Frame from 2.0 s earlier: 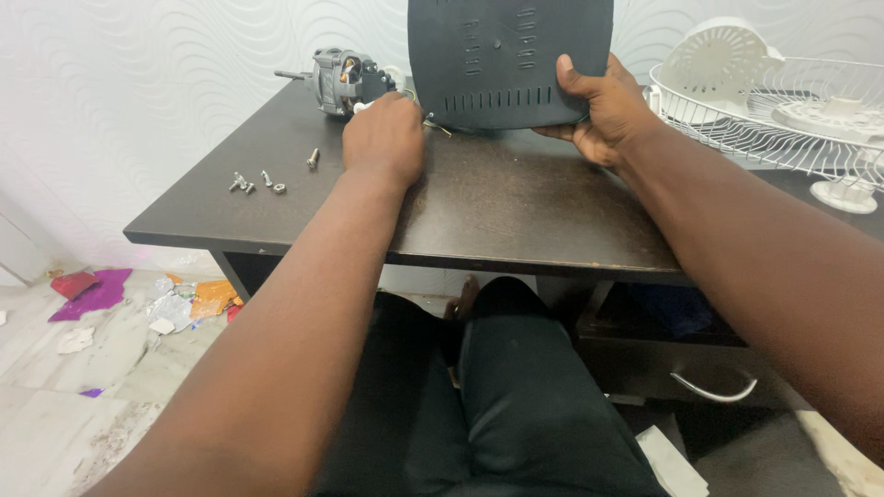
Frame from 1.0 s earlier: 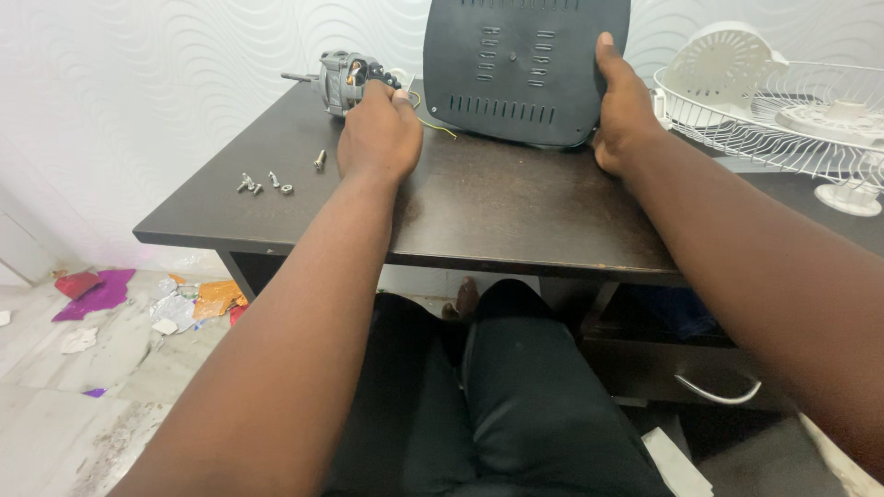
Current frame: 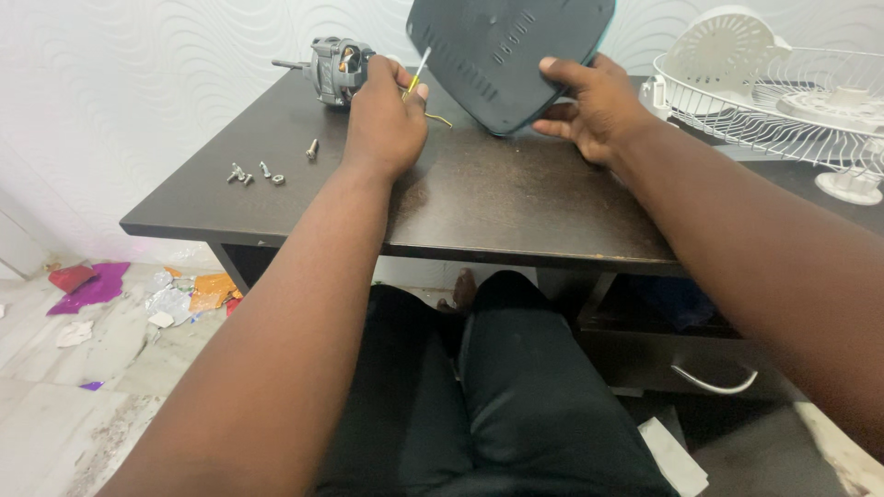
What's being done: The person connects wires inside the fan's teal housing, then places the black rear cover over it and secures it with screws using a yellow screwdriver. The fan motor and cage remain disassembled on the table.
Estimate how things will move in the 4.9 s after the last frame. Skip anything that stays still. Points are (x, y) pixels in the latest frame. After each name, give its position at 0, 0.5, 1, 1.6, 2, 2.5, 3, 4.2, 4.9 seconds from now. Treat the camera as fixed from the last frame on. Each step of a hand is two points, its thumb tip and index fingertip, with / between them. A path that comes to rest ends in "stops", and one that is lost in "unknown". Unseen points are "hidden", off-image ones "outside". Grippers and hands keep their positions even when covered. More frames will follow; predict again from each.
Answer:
teal fan base with black cover: (507, 41) (502, 32) (497, 37) (484, 48) (496, 63) (566, 49) (586, 35) (541, 40) (521, 62)
yellow screwdriver: (414, 83) (433, 109) (438, 83) (387, 64) (362, 55) (374, 61) (379, 61) (389, 60) (422, 78)
left hand: (423, 86)/(402, 75) (464, 91)/(418, 75) (444, 78)/(413, 72) (406, 59)/(386, 28) (396, 44)/(369, 25) (401, 42)/(387, 44) (403, 47)/(397, 58) (412, 43)/(406, 59) (467, 70)/(451, 68)
right hand: (550, 64)/(558, 60) (523, 62)/(502, 71) (528, 48)/(516, 66) (555, 26)/(529, 52) (596, 15)/(576, 29) (647, 45)/(610, 46) (655, 52)/(610, 50) (614, 46)/(581, 49) (599, 53)/(573, 59)

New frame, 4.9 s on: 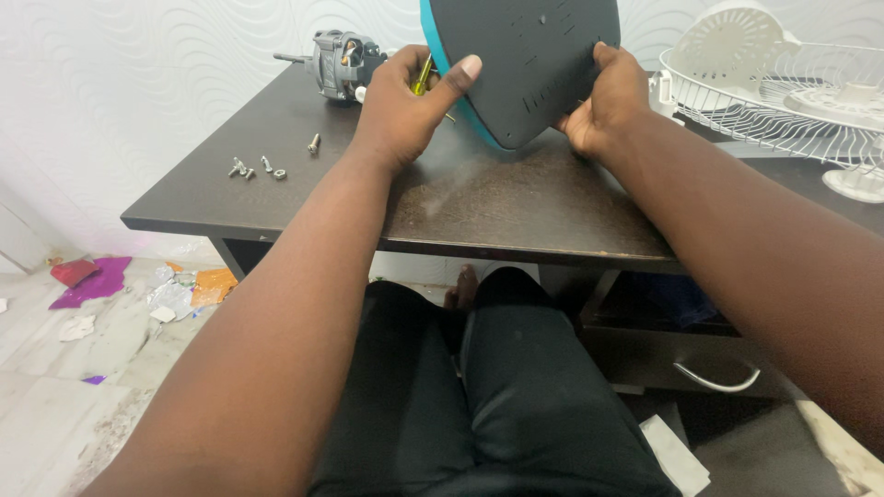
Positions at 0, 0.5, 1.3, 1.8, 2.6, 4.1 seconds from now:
teal fan base with black cover: (525, 58) (563, 63) (554, 61) (541, 66) (485, 58) (497, 48)
yellow screwdriver: (424, 75) (442, 83) (444, 89) (452, 98) (374, 62) (436, 111)
left hand: (470, 67)/(453, 65) (488, 79)/(467, 96) (496, 103)/(474, 102) (504, 116)/(464, 122) (402, 63)/(372, 49) (440, 113)/(433, 111)
right hand: (604, 49)/(577, 56) (619, 57)/(580, 53) (619, 54)/(585, 55) (611, 56)/(585, 56) (560, 41)/(560, 54) (542, 70)/(572, 41)

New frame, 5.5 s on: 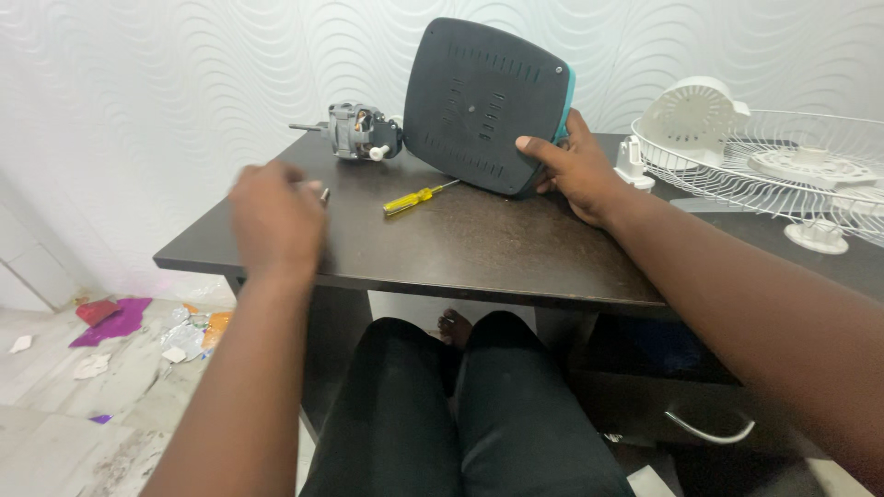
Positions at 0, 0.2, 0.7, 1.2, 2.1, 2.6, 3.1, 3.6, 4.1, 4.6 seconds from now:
left hand: (310, 185)/(301, 181) (247, 208)/(245, 204) (243, 214)/(250, 208) (246, 222)/(259, 215) (494, 174)/(482, 171) (517, 180)/(505, 187) (519, 182)/(509, 185) (521, 185)/(505, 187) (523, 188)/(500, 192) (516, 193)/(504, 192)

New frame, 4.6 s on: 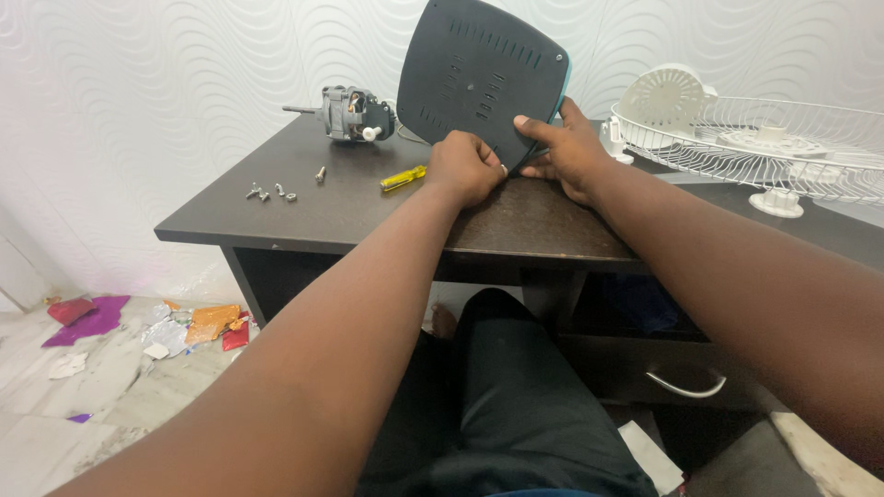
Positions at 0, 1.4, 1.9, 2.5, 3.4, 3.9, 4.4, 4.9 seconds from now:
teal fan base with black cover: (481, 83) (479, 83) (479, 80) (474, 85) (472, 91) (472, 93) stops
left hand: (502, 173)/(491, 172) (503, 171)/(491, 171) (501, 171)/(490, 170) (506, 174)/(493, 177) (513, 181)/(501, 176) (515, 183)/(503, 177) (520, 185)/(506, 181) (523, 178)/(512, 172)
right hand: (520, 120)/(539, 103) (520, 123)/(535, 105) (522, 125)/(542, 108) (522, 122)/(541, 109) (530, 117)/(531, 114) (531, 118)/(532, 117) (536, 116)/(537, 112) (540, 111)/(541, 101)

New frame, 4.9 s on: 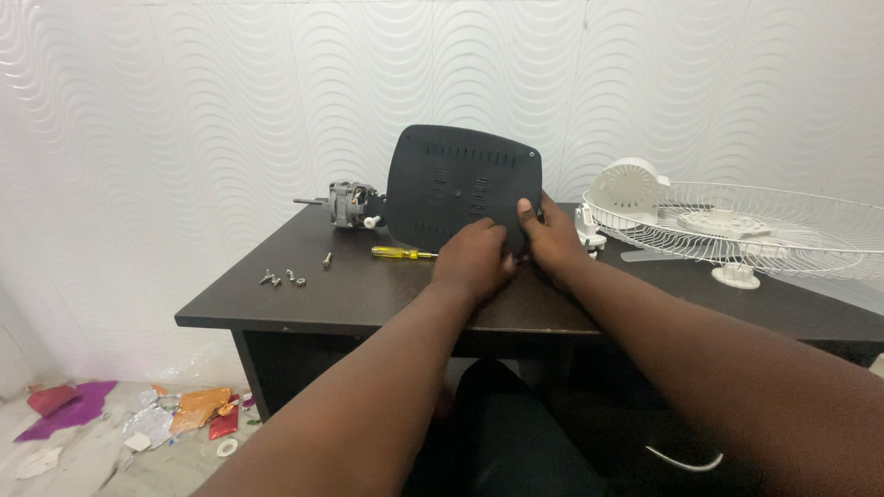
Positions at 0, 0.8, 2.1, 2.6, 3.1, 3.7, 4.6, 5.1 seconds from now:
yellow screwdriver: (403, 253) (424, 260) (474, 263) (476, 263) (475, 263) (486, 260) stops
left hand: (508, 255)/(499, 249) (422, 264)/(410, 252) (468, 264)/(467, 265) (470, 265)/(469, 269) (475, 272)/(465, 262) (478, 254)/(466, 265) (488, 266)/(476, 269) (484, 267)/(471, 259)
right hand: (520, 199)/(521, 190) (513, 206)/(526, 199) (512, 206)/(526, 208) stops

